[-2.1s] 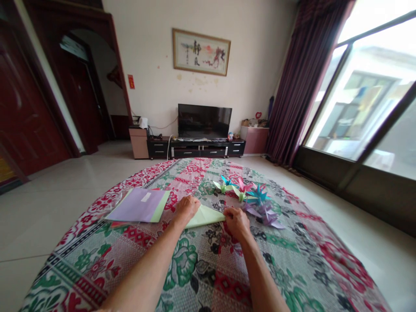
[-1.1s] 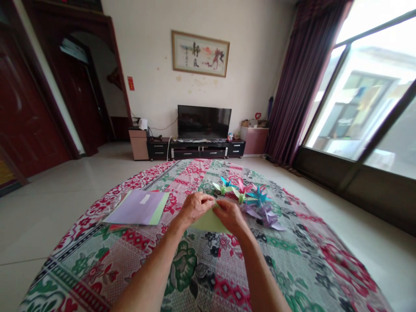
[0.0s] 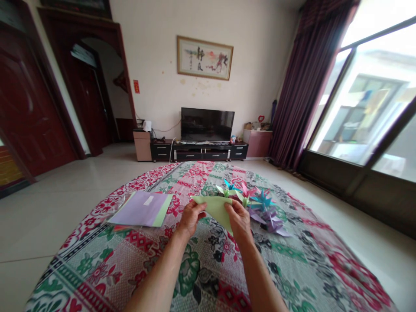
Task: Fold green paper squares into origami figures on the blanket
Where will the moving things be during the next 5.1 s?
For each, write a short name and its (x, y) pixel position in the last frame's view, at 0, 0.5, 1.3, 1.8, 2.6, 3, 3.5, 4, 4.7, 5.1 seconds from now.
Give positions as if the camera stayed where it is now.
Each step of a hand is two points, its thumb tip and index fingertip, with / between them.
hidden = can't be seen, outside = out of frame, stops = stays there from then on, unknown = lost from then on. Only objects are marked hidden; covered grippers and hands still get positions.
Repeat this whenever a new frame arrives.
light green folded paper: (217, 211) (216, 210) (216, 212) (216, 221) (211, 222) (208, 220) (207, 219) stops
left hand: (207, 204)/(206, 202) (196, 199)/(195, 198) (191, 197)/(192, 199) (189, 208)/(191, 210) (188, 211)/(189, 213) (188, 211)/(189, 212) (192, 212)/(196, 213) (191, 212)/(196, 215) (198, 218)/(196, 215) (186, 212)/(189, 213)
right hand: (227, 202)/(224, 201) (224, 203)/(222, 203) (223, 206)/(220, 203) (224, 214)/(220, 211) (222, 217)/(220, 217) (215, 219)/(220, 218) (215, 220)/(216, 217) (210, 222)/(214, 218) stops

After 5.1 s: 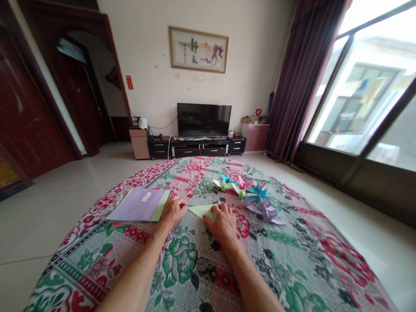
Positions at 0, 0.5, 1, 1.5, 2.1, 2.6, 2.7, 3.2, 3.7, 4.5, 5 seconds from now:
light green folded paper: (202, 211) (203, 211) (208, 211) (213, 213) (215, 214) (213, 209) (213, 210) (217, 215) (213, 212) (211, 210) (215, 211)
left hand: (184, 206)/(186, 207) (191, 208)/(191, 204) (203, 208)/(207, 209) (208, 215)/(207, 210) (209, 214)/(204, 210) (210, 215)/(213, 213) (210, 216)/(213, 212) (210, 217)/(214, 211) (210, 216)/(210, 202) (201, 201)/(203, 197) (200, 200)/(203, 199)
right hand: (206, 215)/(211, 211) (206, 215)/(211, 211) (207, 215)/(211, 211) (216, 221)/(217, 217) (223, 221)/(226, 208) (216, 217)/(216, 217) (218, 219)/(219, 217) (240, 223)/(233, 218) (223, 212)/(221, 206) (216, 209)/(216, 211) (221, 202)/(220, 205)

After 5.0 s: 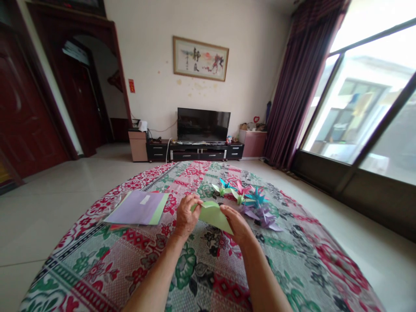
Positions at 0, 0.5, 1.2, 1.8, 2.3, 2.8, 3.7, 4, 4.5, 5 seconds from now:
light green folded paper: (214, 216) (216, 213) (209, 213) (209, 215) (209, 214) (210, 212) (214, 207) (211, 205) stops
left hand: (199, 204)/(202, 203) (197, 206)/(200, 205) (189, 215)/(194, 215) (188, 219)/(197, 220) (186, 216)/(196, 217) (193, 214)/(199, 214) (198, 205)/(204, 200) (198, 205)/(204, 200) (200, 203)/(204, 198) (209, 211)/(207, 210)
right hand: (220, 207)/(219, 210) (219, 212)/(222, 201) (210, 224)/(207, 223) (217, 223)/(213, 215) (222, 227)/(214, 222) (218, 229)/(207, 224) (210, 225)/(208, 225) (214, 221)/(211, 220) (215, 214)/(216, 220) (215, 214)/(215, 220)

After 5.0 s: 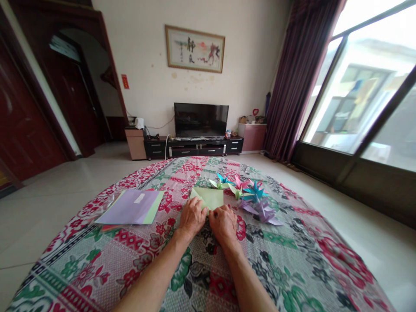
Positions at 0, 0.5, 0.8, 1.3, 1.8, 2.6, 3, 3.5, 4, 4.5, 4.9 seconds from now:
left hand: (206, 207)/(204, 206) (203, 207)/(202, 203) (199, 207)/(203, 201) (200, 208)/(202, 198) (198, 208)/(202, 204) (201, 212)/(203, 203) (203, 215)/(202, 203) (203, 215)/(201, 202) unknown
right hand: (212, 210)/(213, 217) (217, 218)/(213, 223) (217, 220)/(207, 220) (207, 225)/(201, 225) (206, 229)/(198, 226) (215, 214)/(213, 207) (214, 215)/(208, 210) (208, 227)/(198, 230) (211, 228)/(199, 231) (211, 229)/(199, 231) (213, 228)/(198, 227)

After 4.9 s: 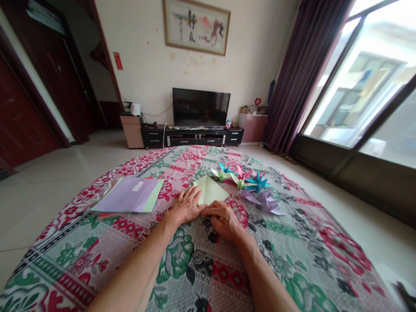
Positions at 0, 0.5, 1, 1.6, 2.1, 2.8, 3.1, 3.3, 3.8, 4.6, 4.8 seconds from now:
left hand: (205, 204)/(203, 191) (204, 200)/(203, 192) (203, 197)/(203, 191) (202, 198)/(204, 189) (203, 198)/(205, 189) (201, 193)/(204, 190) (201, 193)/(203, 190) (201, 193)/(204, 190) (201, 193)/(204, 190) (196, 192)/(200, 180) (194, 186)/(197, 177)
right hand: (215, 218)/(200, 216) (212, 220)/(199, 219) (211, 220)/(199, 220) (212, 220)/(199, 220) (211, 222)/(200, 222) (200, 205)/(198, 204) (200, 206)/(197, 205) (202, 212)/(200, 217) (211, 220)/(202, 224) (203, 210)/(193, 207) (203, 210)/(193, 209)

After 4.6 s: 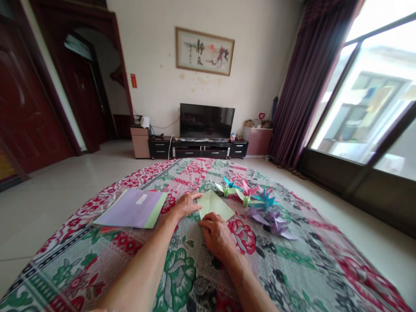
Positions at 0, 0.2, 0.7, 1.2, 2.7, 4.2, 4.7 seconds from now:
left hand: (200, 207)/(204, 195) (198, 201)/(201, 191) (202, 199)/(206, 197) (203, 215)/(207, 212) (200, 214)/(208, 211) stops
right hand: (206, 228)/(196, 225) (207, 229)/(196, 227) (208, 228)/(197, 224) (227, 214)/(231, 203) (215, 204)/(212, 196) (212, 213)/(212, 212) (212, 213)/(211, 210)

